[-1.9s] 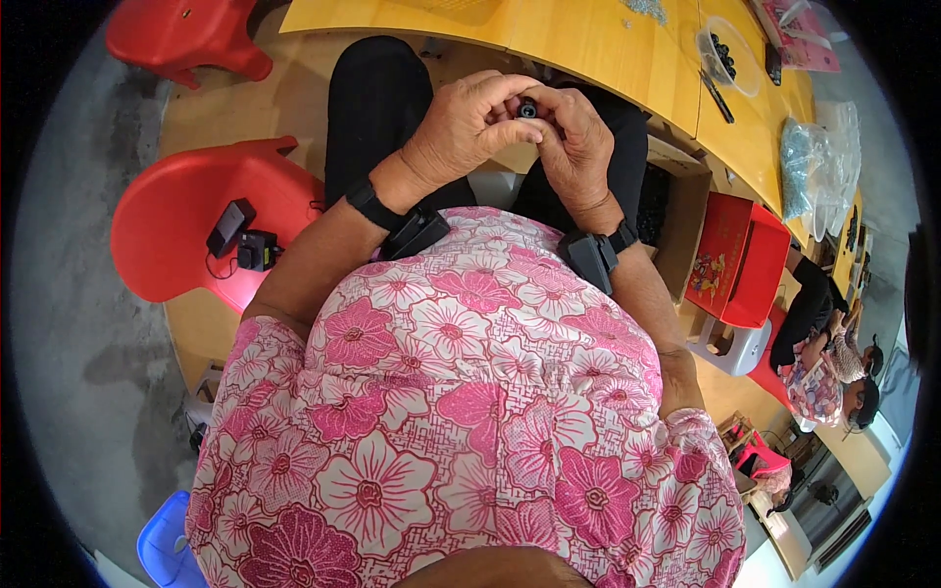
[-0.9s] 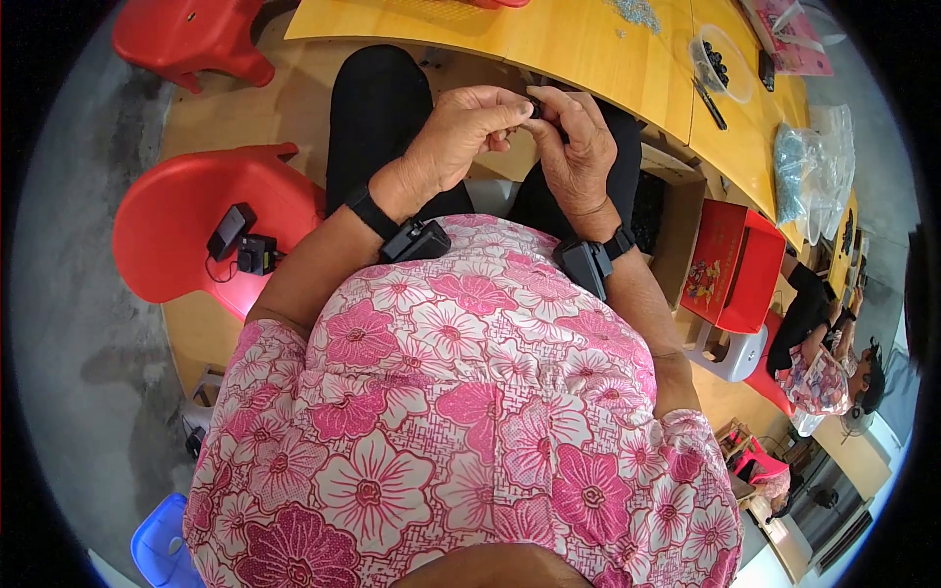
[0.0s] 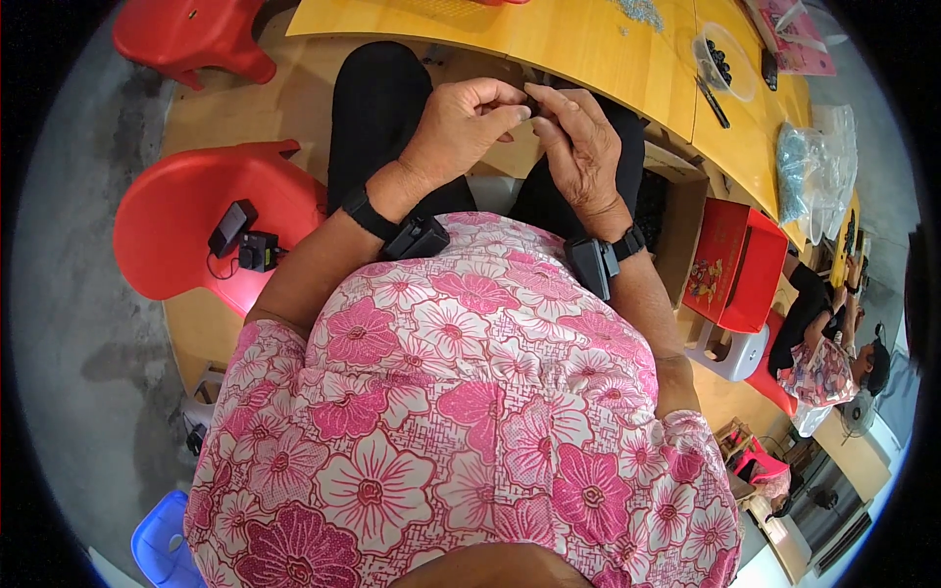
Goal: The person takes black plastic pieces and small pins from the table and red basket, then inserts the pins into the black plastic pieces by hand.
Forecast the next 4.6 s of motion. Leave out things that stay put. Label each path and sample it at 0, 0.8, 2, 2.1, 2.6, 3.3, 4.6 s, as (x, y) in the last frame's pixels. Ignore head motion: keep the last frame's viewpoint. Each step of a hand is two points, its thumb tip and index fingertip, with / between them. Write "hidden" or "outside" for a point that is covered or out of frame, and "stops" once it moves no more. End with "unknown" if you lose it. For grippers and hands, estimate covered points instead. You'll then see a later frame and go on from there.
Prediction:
black plastic cylindrical piece: (531, 106) (536, 108) (533, 116) (532, 118) (546, 116) (560, 107) (546, 110)
left hand: (524, 114)/(528, 110) (530, 116)/(529, 106) (542, 145)/(544, 102) (546, 151)/(548, 98) (563, 150)/(558, 101) (578, 135)/(569, 89) (567, 140)/(560, 94)
right hand: (534, 122)/(536, 89) (546, 115)/(544, 98) (528, 126)/(536, 99) (527, 128)/(535, 101) (536, 127)/(549, 100) (550, 114)/(563, 94) (539, 120)/(549, 95)

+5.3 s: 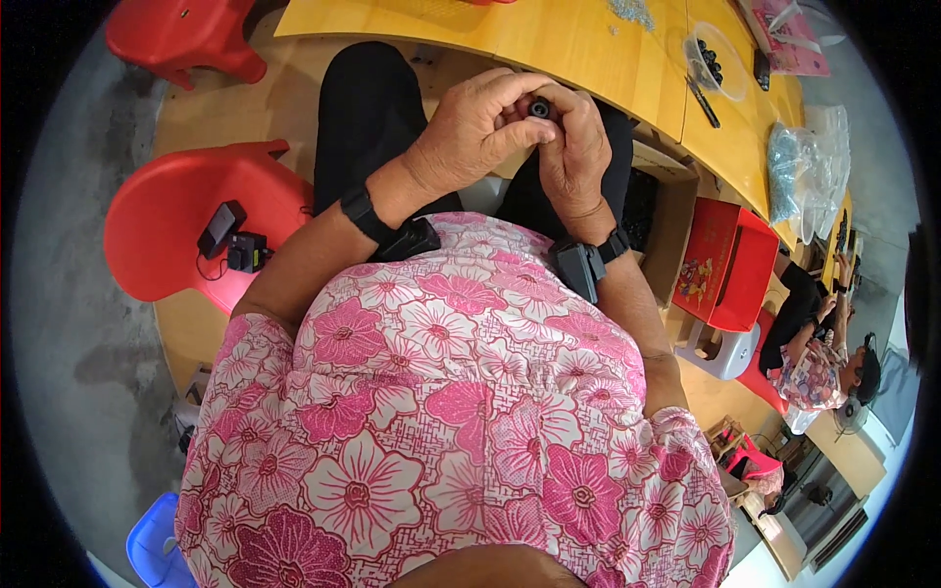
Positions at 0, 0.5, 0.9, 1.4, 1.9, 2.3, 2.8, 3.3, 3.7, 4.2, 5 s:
black plastic cylindrical piece: (540, 109) (535, 110) (541, 102) (539, 100) (539, 98) (542, 107) (535, 105) (531, 103) (523, 99) stops
left hand: (556, 137)/(550, 86) (552, 144)/(547, 93) (550, 122)/(553, 89) (529, 107)/(538, 95) (530, 108)/(541, 90) (535, 116)/(546, 97) (533, 114)/(544, 93) (525, 116)/(539, 92) (520, 111)/(538, 88) (511, 108)/(529, 73) (516, 109)/(527, 60)
right hand: (532, 116)/(543, 93) (526, 118)/(538, 97) (538, 111)/(553, 87) (539, 112)/(543, 90) (548, 105)/(549, 88) (559, 96)/(555, 86) (572, 89)/(550, 80) (572, 90)/(551, 83) (571, 92)/(550, 85) (561, 95)/(540, 88) (560, 90)/(539, 80)

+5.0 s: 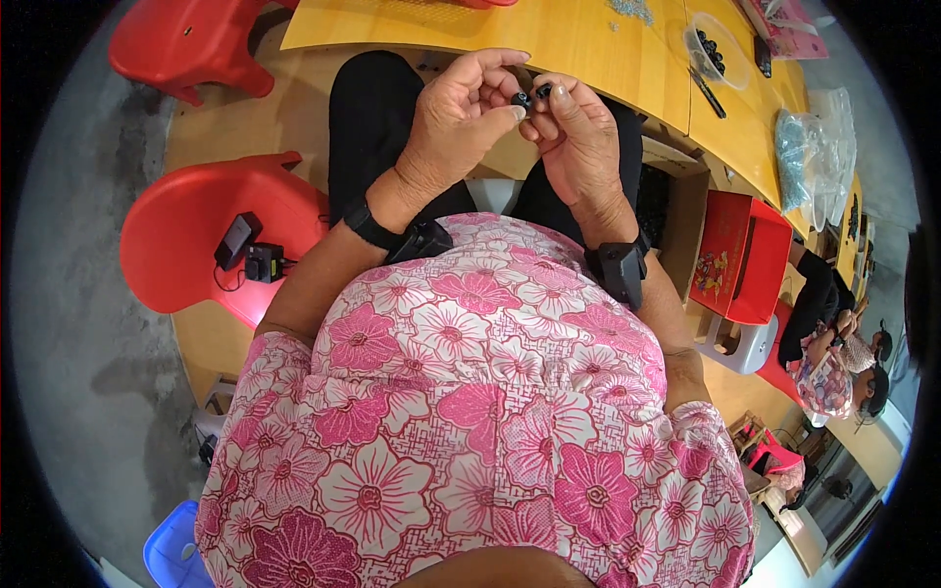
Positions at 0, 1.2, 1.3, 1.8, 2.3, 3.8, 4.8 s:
black plastic cylindrical piece: (522, 101) (522, 109) (522, 108) (521, 108) (523, 109) (528, 105) (529, 121)
left hand: (517, 110)/(525, 61) (516, 118)/(522, 61) (517, 118)/(523, 61) (520, 118)/(522, 61) (520, 116)/(522, 71) (523, 120)/(530, 79) (548, 158)/(543, 101)
right hand: (560, 89)/(539, 80) (548, 99)/(530, 93) (546, 100)/(530, 93) (541, 102)/(527, 95) (538, 110)/(530, 93) (526, 122)/(528, 91) (521, 133)/(525, 99)

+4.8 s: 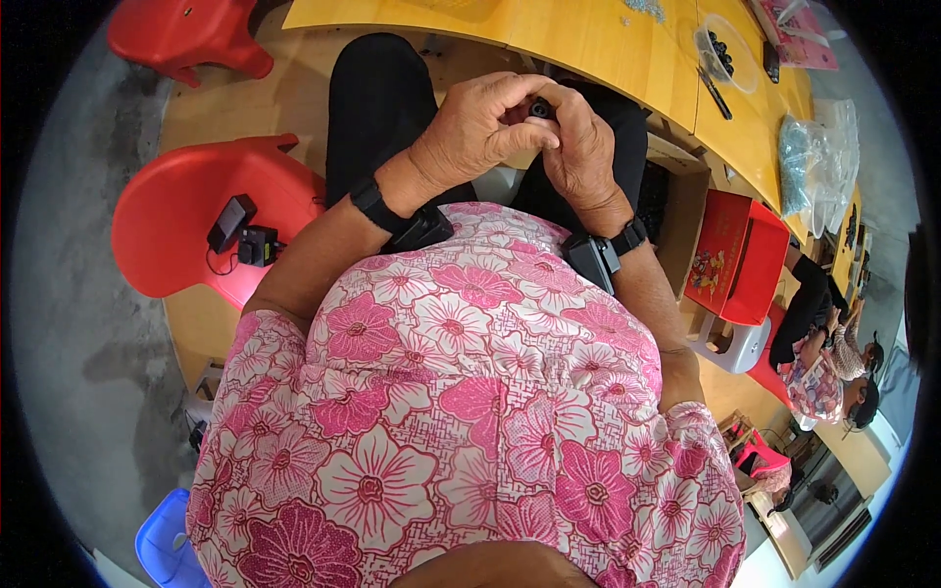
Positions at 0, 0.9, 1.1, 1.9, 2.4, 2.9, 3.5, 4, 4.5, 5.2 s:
black plastic cylindrical piece: (540, 110) (535, 109) (533, 111) (539, 109) (542, 108) (547, 107) (542, 101) (534, 94) stops
left hand: (558, 148)/(555, 91) (558, 150)/(551, 89) (556, 149)/(551, 89) (523, 112)/(524, 114) (540, 126)/(541, 104) (568, 149)/(564, 83) (558, 128)/(556, 80) (524, 103)/(530, 101) (524, 103)/(530, 94) (531, 100)/(529, 82)
right hand: (531, 121)/(537, 88) (520, 122)/(534, 91) (517, 121)/(534, 93) (518, 119)/(528, 86) (529, 118)/(540, 88) (531, 118)/(545, 88) (535, 108)/(546, 82) (522, 107)/(535, 74) (538, 106)/(540, 72) (555, 91)/(547, 77)

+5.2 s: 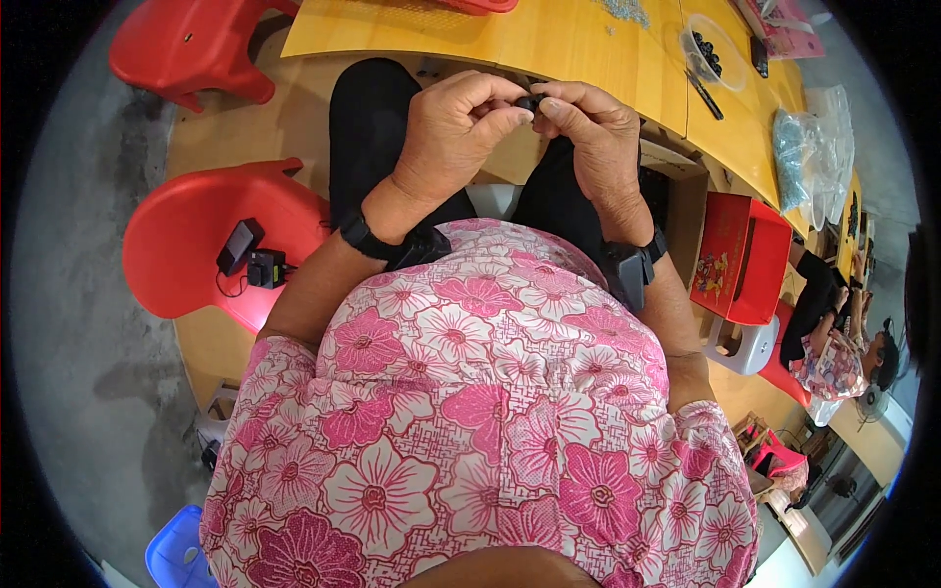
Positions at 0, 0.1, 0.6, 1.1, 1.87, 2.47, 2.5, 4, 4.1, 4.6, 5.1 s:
black plastic cylindrical piece: (526, 103) (526, 102) (527, 98) (536, 99) (536, 107) hidden hidden (546, 108) stops
left hand: (523, 115)/(519, 98) (522, 114)/(519, 97) (524, 108)/(518, 90) (529, 108)/(532, 89) (530, 116)/(535, 96) (510, 125)/(517, 115) (510, 124)/(517, 115) (534, 112)/(543, 93) stops
right hand: (545, 104)/(537, 91) (545, 104)/(537, 92) (550, 100)/(538, 88) (562, 97)/(534, 106) (557, 105)/(533, 111) (518, 133)/(512, 113) (518, 132)/(511, 113) (554, 121)/(537, 96) (555, 120)/(536, 95) (558, 118)/(536, 95) (559, 112)/(536, 97)

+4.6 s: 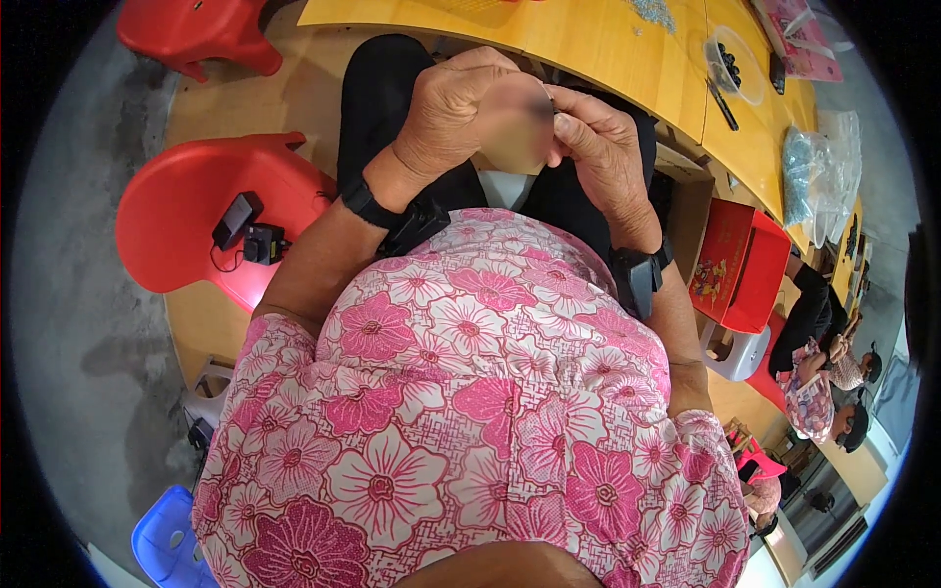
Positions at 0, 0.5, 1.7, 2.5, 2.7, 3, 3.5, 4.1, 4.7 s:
left hand: (528, 109)/(540, 90) (530, 113)/(538, 94) (532, 114)/(535, 103) (549, 131)/(551, 95) (560, 137)/(561, 100) (562, 140)/(560, 105) (547, 102)/(545, 114) (537, 105)/(540, 126) (569, 141)/(567, 102)
right hand: (554, 120)/(534, 93) (555, 114)/(533, 95) (567, 104)/(544, 126) (540, 125)/(534, 111) (544, 129)/(538, 105) (545, 132)/(539, 106) (552, 124)/(554, 97) (540, 124)/(546, 97) (550, 130)/(547, 99)

